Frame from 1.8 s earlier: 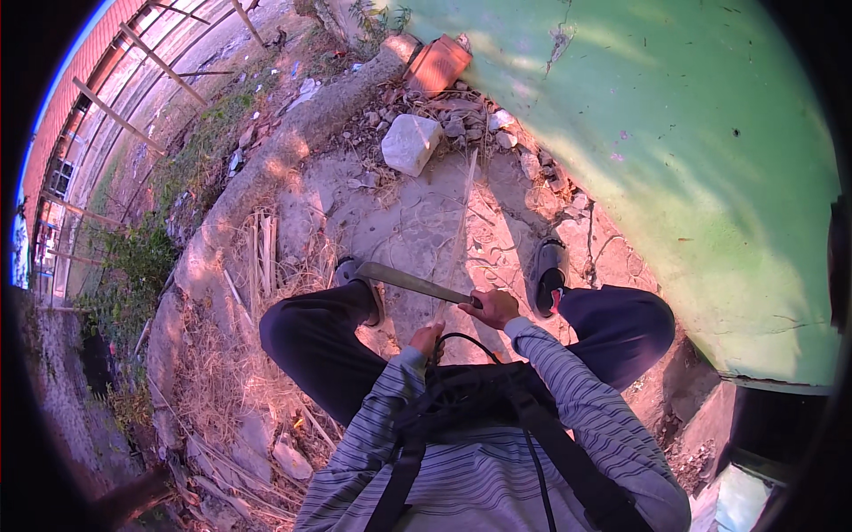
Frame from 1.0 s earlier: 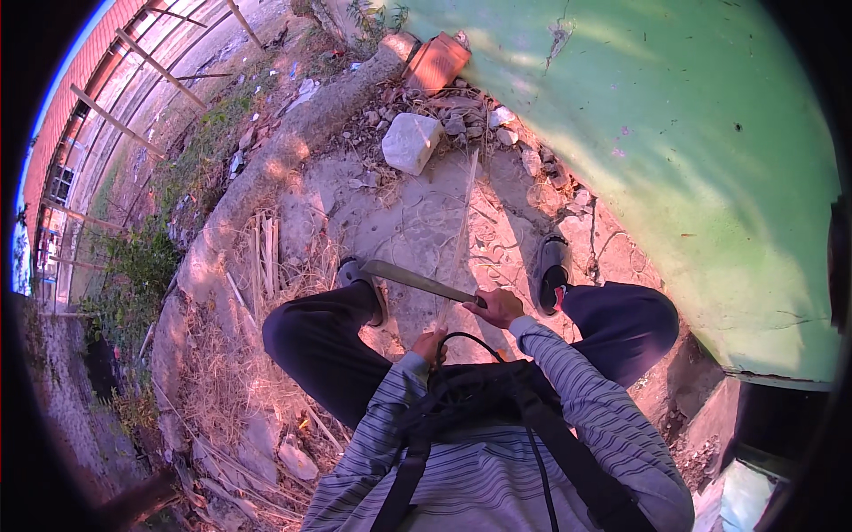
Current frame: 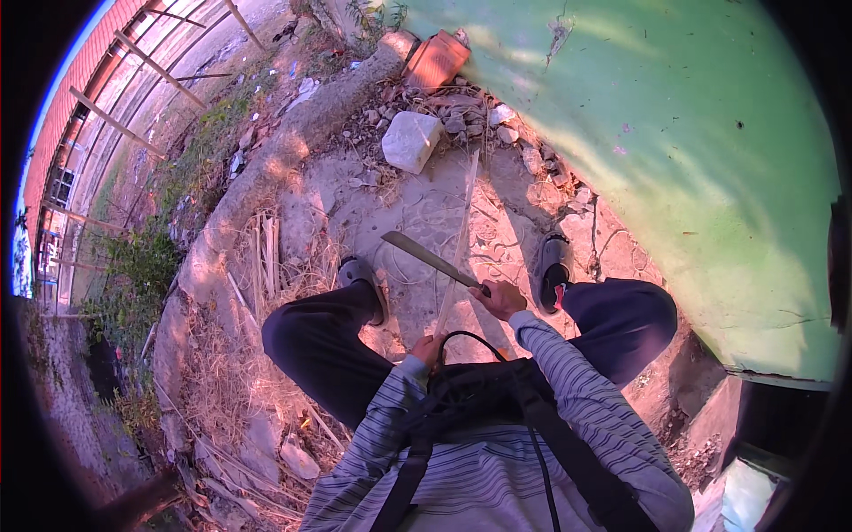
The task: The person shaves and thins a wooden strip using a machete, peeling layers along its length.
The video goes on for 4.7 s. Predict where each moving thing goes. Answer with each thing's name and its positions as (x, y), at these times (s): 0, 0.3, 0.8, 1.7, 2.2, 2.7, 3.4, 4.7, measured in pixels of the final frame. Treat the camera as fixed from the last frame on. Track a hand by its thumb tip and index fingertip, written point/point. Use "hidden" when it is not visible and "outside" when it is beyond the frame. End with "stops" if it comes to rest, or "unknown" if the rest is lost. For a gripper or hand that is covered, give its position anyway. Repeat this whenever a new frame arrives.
machete: (443, 266) (447, 257) (449, 245) (504, 114) (468, 61) (431, 84) (398, 182) (378, 177)
long wooden strip: (458, 255) (458, 254) (459, 245) (455, 179) (425, 183) (433, 169) (449, 166) (419, 173)
left hand: (442, 328)/(444, 348) (440, 328)/(441, 346) (438, 332)/(439, 346) (413, 341)/(407, 335) (434, 242)/(395, 225) (446, 219)/(422, 225) (446, 211)/(427, 215) (418, 219)/(402, 227)
right hand: (470, 291)/(486, 295) (472, 283)/(487, 290) (470, 275)/(484, 284) (457, 199)/(483, 201) (447, 172)/(472, 173) (438, 184)/(458, 182) (459, 209)/(469, 197) (441, 200)/(452, 192)

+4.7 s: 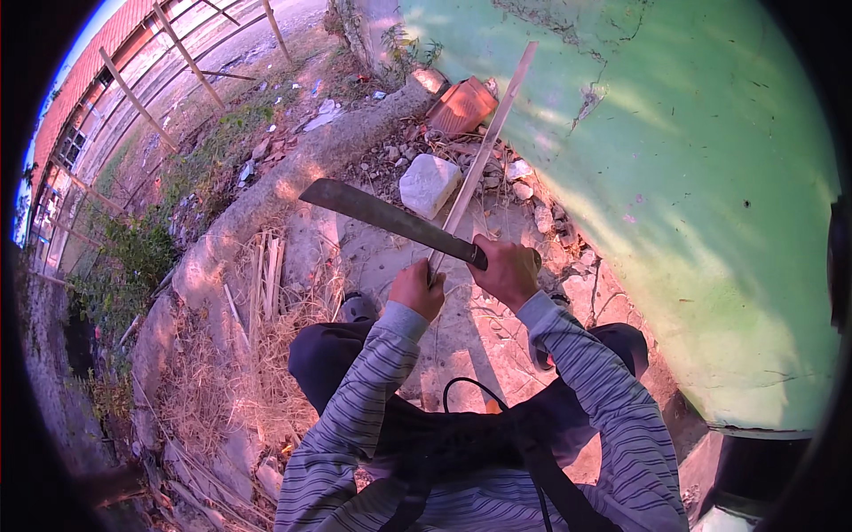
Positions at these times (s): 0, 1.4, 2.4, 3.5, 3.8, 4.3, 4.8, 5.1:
machete: (410, 227) (463, 169) (495, 145) (479, 111) (493, 89) (509, 92) (545, 148) (526, 156)
long wooden strip: (450, 229) (467, 226) (479, 225) (452, 223) (457, 220) (453, 230) (470, 268) (464, 272)
left hand: (443, 275)/(426, 280) (444, 291)/(430, 289) (437, 304)/(424, 303) (412, 321)/(399, 321) (412, 326)/(399, 326) (391, 346)/(373, 341) (392, 410)/(366, 388) (473, 309)/(427, 269)
right hand: (469, 260)/(481, 254) (505, 223)/(511, 210) (524, 211)/(530, 200) (521, 158)/(530, 152) (534, 141)/(540, 140) (538, 149)/(546, 151) (510, 199)/(524, 210) (495, 215)/(514, 227)

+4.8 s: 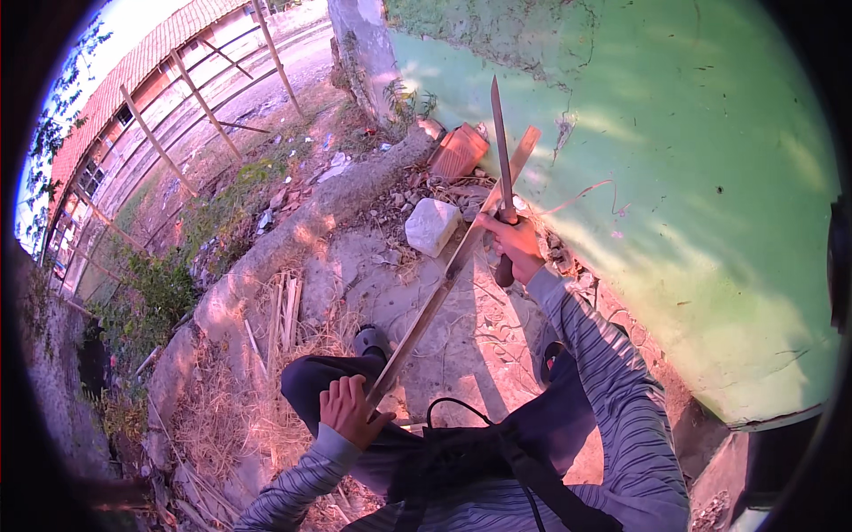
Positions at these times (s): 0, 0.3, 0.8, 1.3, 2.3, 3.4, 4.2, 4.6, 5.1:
machete: (505, 173) (489, 181) (452, 200) (444, 218) (466, 206) (509, 211) (537, 199) (545, 197) (427, 271)
long wooden strip: (449, 277) (444, 280) (455, 270) (446, 276) (455, 283) (447, 282) (468, 295) (437, 281) (450, 281)
left hand: (388, 406)/(364, 384) (452, 309)/(411, 277) (454, 299)/(438, 307) (448, 303)/(436, 308) (445, 321)/(437, 325) (439, 329)/(427, 333) (455, 353)/(437, 359) (441, 312)/(423, 312) (454, 316)/(437, 313)
right hand: (480, 218)/(494, 227) (468, 233)/(485, 241) (487, 250)/(496, 240) (493, 248)/(493, 238) (507, 242)/(508, 235) (497, 228)/(496, 238) (517, 200)/(514, 209) (525, 234)/(530, 241) (477, 299)/(480, 293)

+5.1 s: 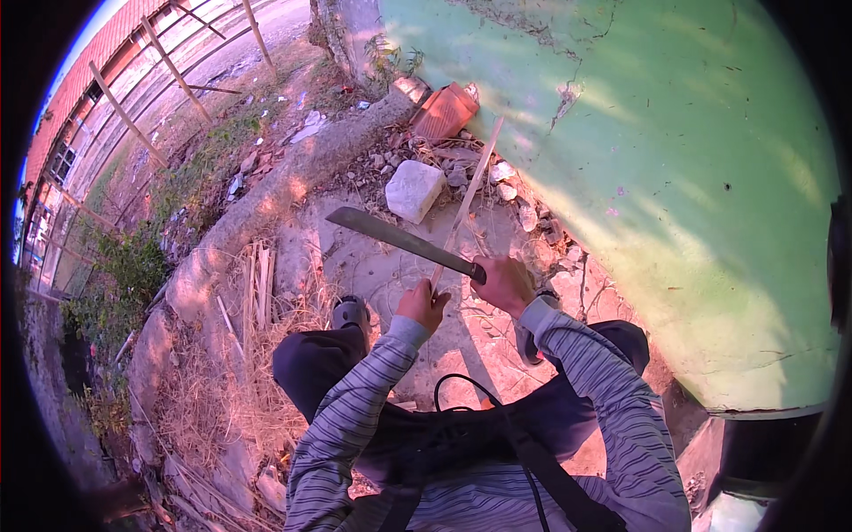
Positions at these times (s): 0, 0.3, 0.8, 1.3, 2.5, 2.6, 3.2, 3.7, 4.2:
machete: (419, 247) (426, 225) (410, 238) (417, 235) (426, 223) (456, 190) (488, 169) (495, 171) (532, 185)
long wooden strip: (443, 258) (441, 264) (435, 274) (439, 274) (441, 280) (444, 279) (450, 300) (447, 319) (422, 320)
left hand: (448, 296)/(430, 294) (440, 298)/(425, 296) (437, 301)/(421, 301) (438, 308)/(423, 307) (436, 326)/(420, 327) (435, 333)/(419, 334) (426, 370)/(411, 367) (413, 402)/(397, 399) (397, 419)/(388, 407)
right hand: (474, 280)/(478, 273) (475, 268)/(479, 262) (467, 272)/(470, 267) (478, 259)/(481, 254) (483, 253)/(486, 247) (499, 235)/(502, 229) (520, 223)/(526, 216) (523, 227)/(527, 220) (533, 234)/(542, 234)

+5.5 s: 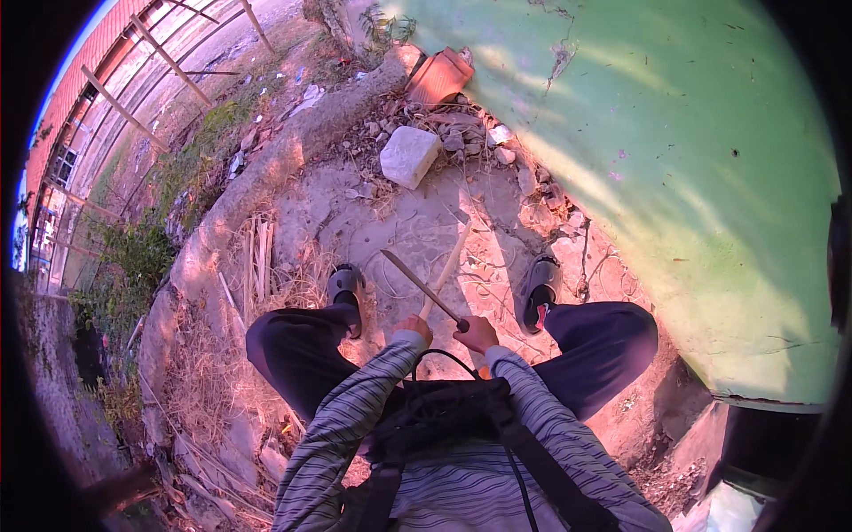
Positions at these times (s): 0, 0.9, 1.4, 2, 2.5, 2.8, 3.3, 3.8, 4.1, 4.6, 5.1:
machete: (429, 293) (425, 289) (422, 293) (429, 285) (418, 296) (418, 295) (443, 283) (438, 286) (439, 289) (468, 291) (470, 293)
long wooden strip: (430, 301) (428, 315) (424, 315) (427, 321) (422, 325) (421, 328) (427, 332) (415, 332) (414, 335) (421, 343) (415, 345)
left hand: (421, 325)/(413, 321) (427, 330)/(421, 333) (421, 339)/(417, 335) (426, 344)/(419, 341) (421, 353)/(418, 350) (416, 355)/(414, 353) (420, 356)/(417, 354) (413, 359)/(409, 355) (414, 361)/(410, 357) (411, 378)/(406, 372) (407, 383)/(399, 379)
right hand: (453, 334)/(459, 329) (454, 330)/(456, 322) (454, 330)/(457, 323) (455, 325)/(458, 319) (457, 327)/(459, 321) (455, 326)/(457, 319) (466, 323)/(469, 316) (467, 325)/(469, 317) (468, 328)/(470, 320) (479, 329)/(481, 322) (483, 331)/(486, 324)

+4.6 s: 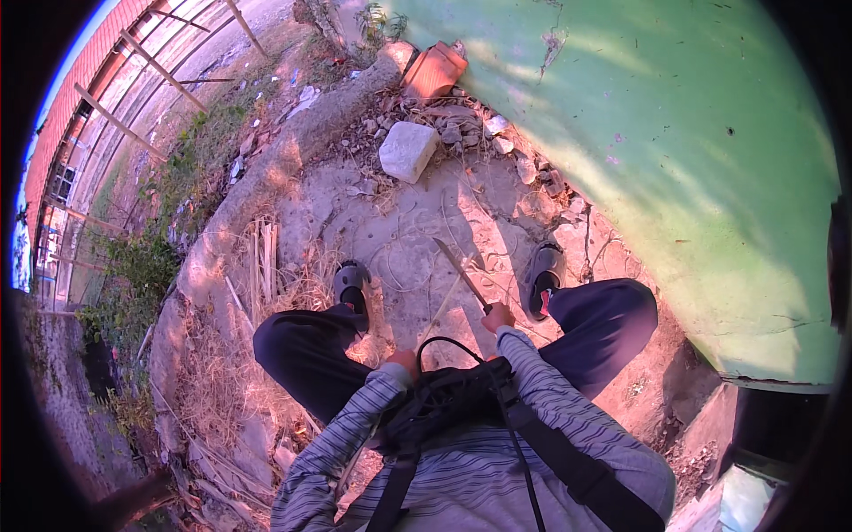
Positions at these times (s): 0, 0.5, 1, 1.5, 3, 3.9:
machete: (467, 281) (469, 283) (475, 283) (473, 286) (416, 286) (421, 293)
left hand: (417, 371)/(411, 366) (412, 376)/(405, 373) (415, 377)/(406, 373) (418, 377)/(408, 373) (423, 339)/(422, 351) (428, 339)/(419, 347)
right hand: (480, 318)/(482, 311) (484, 320)/(487, 312) (484, 323)/(488, 316) (485, 324)/(491, 318) (449, 323)/(451, 315) (455, 322)/(457, 315)

